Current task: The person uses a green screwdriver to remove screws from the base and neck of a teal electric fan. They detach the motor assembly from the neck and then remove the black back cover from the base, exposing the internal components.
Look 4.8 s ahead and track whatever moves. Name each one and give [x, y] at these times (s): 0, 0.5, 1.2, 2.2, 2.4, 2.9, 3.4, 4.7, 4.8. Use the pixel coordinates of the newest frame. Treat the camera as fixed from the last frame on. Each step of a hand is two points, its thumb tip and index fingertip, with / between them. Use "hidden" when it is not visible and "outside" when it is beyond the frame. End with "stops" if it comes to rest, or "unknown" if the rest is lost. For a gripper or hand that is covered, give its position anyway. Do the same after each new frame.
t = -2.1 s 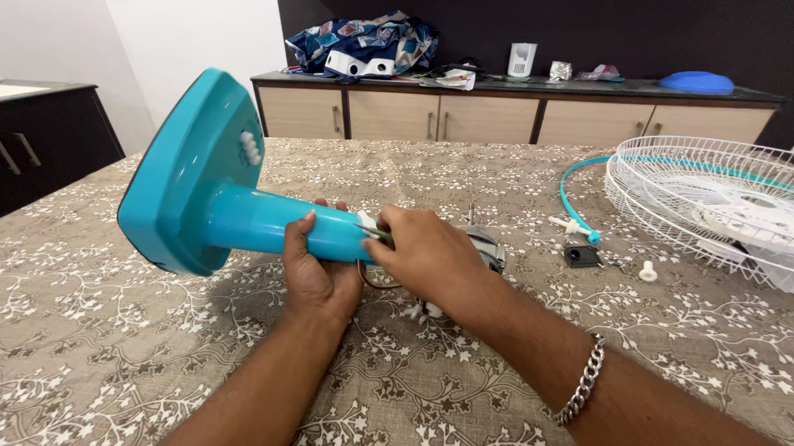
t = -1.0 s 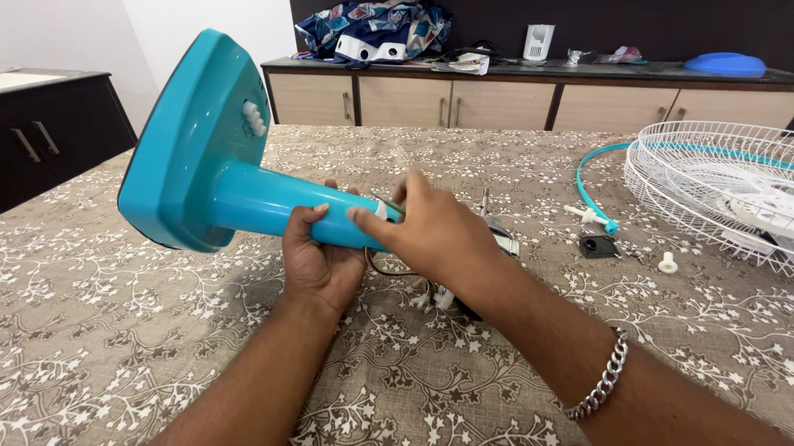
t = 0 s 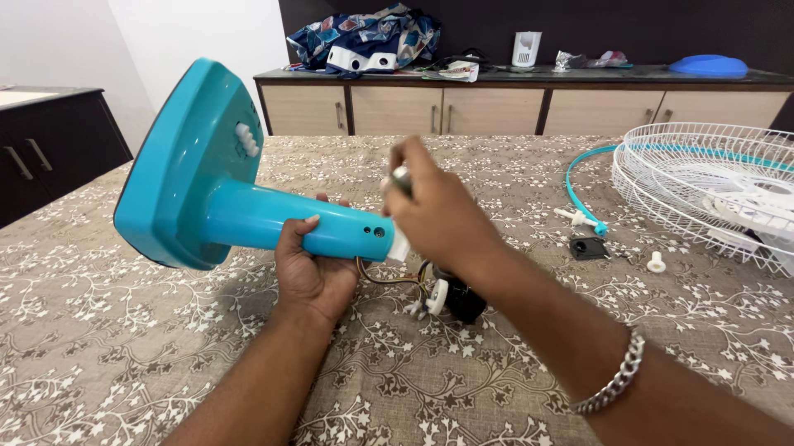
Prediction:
teal fan base with neck: [221, 201] [224, 199] [244, 205] [250, 204] [246, 200] [240, 181] [239, 196] [241, 188] [240, 188]
green screwdriver: [402, 185] hidden hidden [717, 255] [715, 258] [560, 214] [421, 204] [419, 227] [413, 231]
white plastic wing knob: [397, 175] hidden hidden [691, 268] [686, 281] [688, 284] stops
fan motor assembly: [457, 287] [457, 287] [479, 248] [479, 263] stops
left hand: [314, 221]/[321, 198] [314, 217]/[318, 201] [322, 213]/[335, 209] [323, 214]/[339, 208] [323, 215]/[339, 204] [307, 205]/[340, 205] [315, 215]/[343, 208] [321, 214]/[348, 204] [320, 214]/[348, 203]
right hand: [382, 181]/[389, 174] [479, 202]/[490, 223] [452, 191]/[458, 207] [685, 284]/[685, 265] [682, 294]/[686, 261] [558, 243]/[543, 190] [406, 220]/[406, 199] [394, 241]/[411, 204] [395, 247]/[399, 204]

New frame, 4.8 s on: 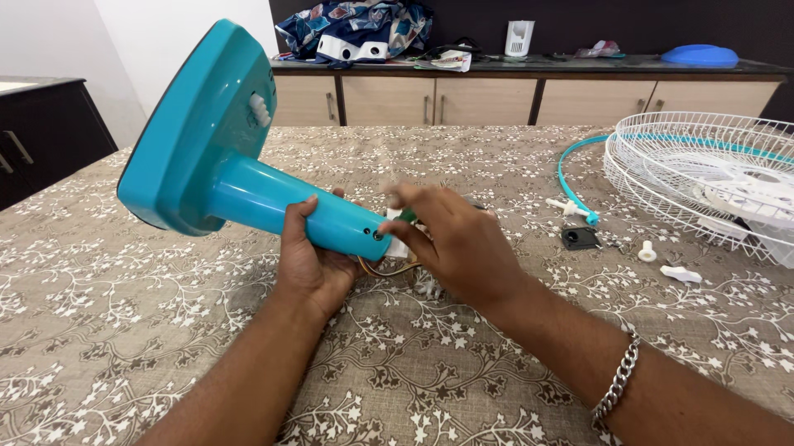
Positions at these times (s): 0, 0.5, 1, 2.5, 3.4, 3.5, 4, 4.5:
teal fan base with neck: [228, 175] [225, 179] [223, 179] [229, 181] [225, 197] [227, 200] [225, 187] [218, 173]
green screwdriver: [406, 217] [387, 224] hidden [376, 219] [387, 198] [389, 191] [388, 187] [394, 191]
metal bolt: [378, 235] [374, 235] hidden [373, 238] [377, 216] [377, 214] [371, 214] [376, 218]
left hand: [311, 201]/[339, 190] [309, 202]/[336, 195] [312, 204]/[336, 196] [310, 204]/[342, 199] [312, 197]/[346, 207] [330, 197]/[350, 209] [329, 205]/[353, 205] [356, 206]/[362, 208]
right hand: [388, 233]/[391, 189] [387, 231]/[371, 194] [392, 222]/[378, 231] [374, 225]/[349, 192] [387, 204]/[371, 179] [383, 208]/[371, 180] [382, 196]/[375, 174] [382, 198]/[375, 177]

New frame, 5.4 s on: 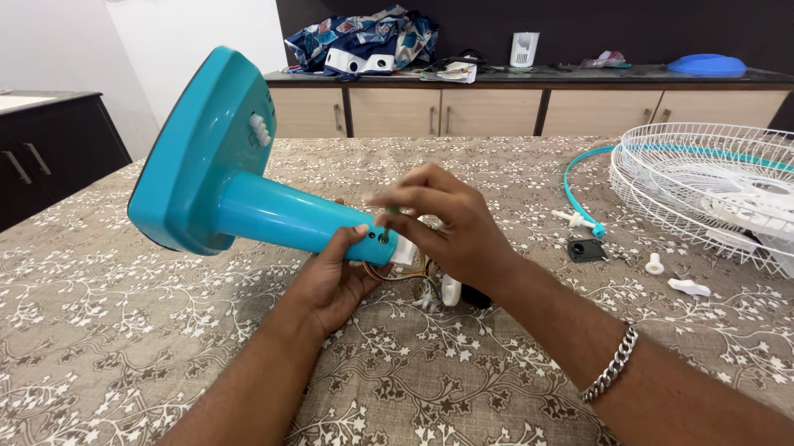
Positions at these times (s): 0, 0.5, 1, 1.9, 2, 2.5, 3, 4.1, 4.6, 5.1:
teal fan base with neck: [230, 191] [230, 189] [249, 178] [236, 184] [236, 184] [243, 184] [244, 183] [246, 186] [248, 188] [261, 200]
green screwdriver: [392, 216] [397, 214] [401, 215] [396, 205] [397, 208] [398, 212] [402, 212] [408, 208] [395, 212] [435, 158]
left hand: [361, 225]/[366, 224] [361, 225]/[364, 224] [362, 230]/[369, 231] [360, 223]/[366, 224] [358, 225]/[365, 224] [360, 225]/[368, 232] [361, 224]/[368, 233] [360, 226]/[371, 235] [359, 226]/[373, 237] [352, 224]/[362, 241]
right hand: [384, 227]/[371, 196] [395, 212]/[386, 178] [393, 220]/[372, 195] [386, 220]/[373, 186] [391, 214]/[378, 182] [395, 216]/[379, 192] [384, 227]/[375, 187] [392, 221]/[379, 177] [384, 231]/[367, 202] [430, 167]/[414, 172]

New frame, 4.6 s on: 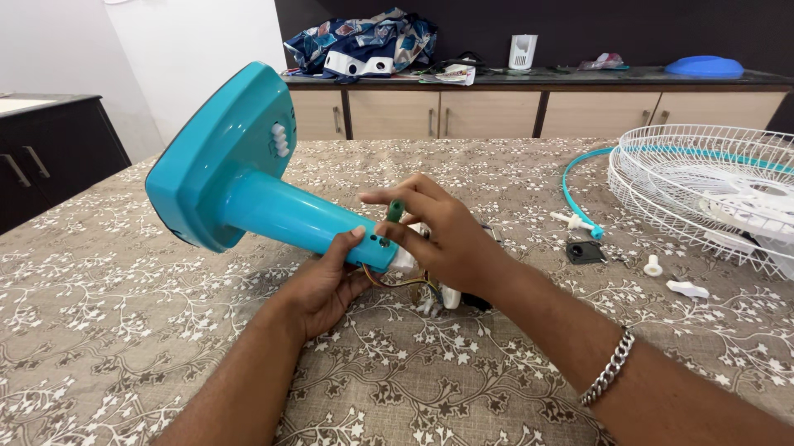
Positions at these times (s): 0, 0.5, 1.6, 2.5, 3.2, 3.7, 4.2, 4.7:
teal fan base with neck: [246, 191] [259, 203] [262, 206] [253, 206] [231, 189] [238, 201] [234, 194] [236, 194]
green screwdriver: [393, 214] [433, 160] [516, 217] [475, 181] [466, 200] [446, 212] [432, 227] [412, 219]
left hand: [357, 229]/[371, 240] [350, 226]/[360, 243] [461, 218]/[463, 142] [359, 225]/[371, 247] [366, 230]/[370, 234] [366, 230]/[376, 237] stops
right hand: [382, 234]/[365, 205] [428, 169]/[412, 174] [471, 212]/[452, 218] [430, 197]/[418, 193] [422, 224]/[418, 224] [416, 221]/[411, 233] [401, 241]/[409, 243] [387, 243]/[396, 227]

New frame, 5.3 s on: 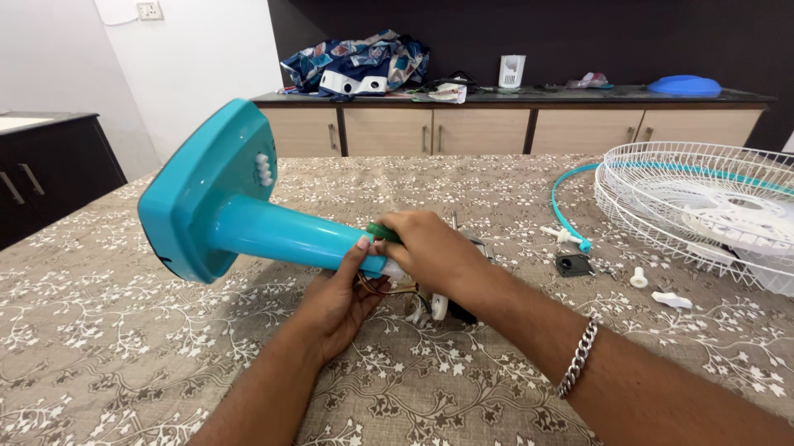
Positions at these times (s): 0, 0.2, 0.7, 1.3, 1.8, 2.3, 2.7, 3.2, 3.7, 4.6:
green screwdriver: [385, 234] [392, 213] [440, 201] [432, 220] [450, 213] [432, 231] [433, 237] [434, 234] [436, 238] hidden
metal bolt: [377, 240] [376, 238] [401, 206] [392, 221] [385, 232] [397, 241] [399, 243] [396, 245] [390, 241] [389, 237]
left hand: [361, 241]/[375, 249] [360, 241]/[374, 251] [350, 241]/[359, 284] [405, 250]/[406, 220] [374, 237]/[374, 230] [385, 248]/[391, 240] [388, 251]/[390, 239] [390, 253]/[390, 241] [379, 246]/[380, 241] [379, 251]/[380, 240]
right hand: [374, 246]/[378, 229] [376, 224]/[382, 225] [416, 201]/[414, 203] [409, 231]/[402, 233] [427, 220]/[422, 215] [404, 254]/[413, 244] [410, 257]/[407, 242] [408, 238]/[416, 260] [401, 249]/[404, 238] [432, 208]/[416, 234]

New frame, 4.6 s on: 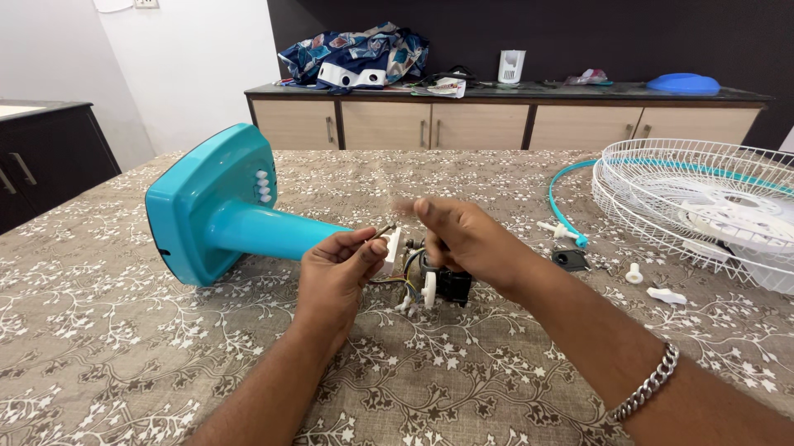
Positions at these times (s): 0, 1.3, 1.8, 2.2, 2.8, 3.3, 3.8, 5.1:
teal fan base with neck: [231, 222] [231, 222] [231, 222] [231, 222] [231, 222] [231, 225] [231, 221] [184, 238]
green screwdriver: hidden [441, 216] [442, 213] [435, 225] [578, 217] [646, 274] [566, 222] [473, 212]
left hand: [373, 244]/[374, 234] [373, 247]/[373, 237] [378, 248]/[378, 237] [389, 257]/[390, 244] [354, 216]/[339, 233] [308, 232]/[266, 262] [337, 230]/[330, 236] [315, 229]/[304, 234]
right hand: [426, 202]/[410, 228] [419, 216]/[407, 227] [428, 202]/[421, 240] [401, 239]/[393, 236] [543, 229]/[547, 228] [618, 294]/[641, 280] [516, 251]/[550, 238] [442, 255]/[460, 228]

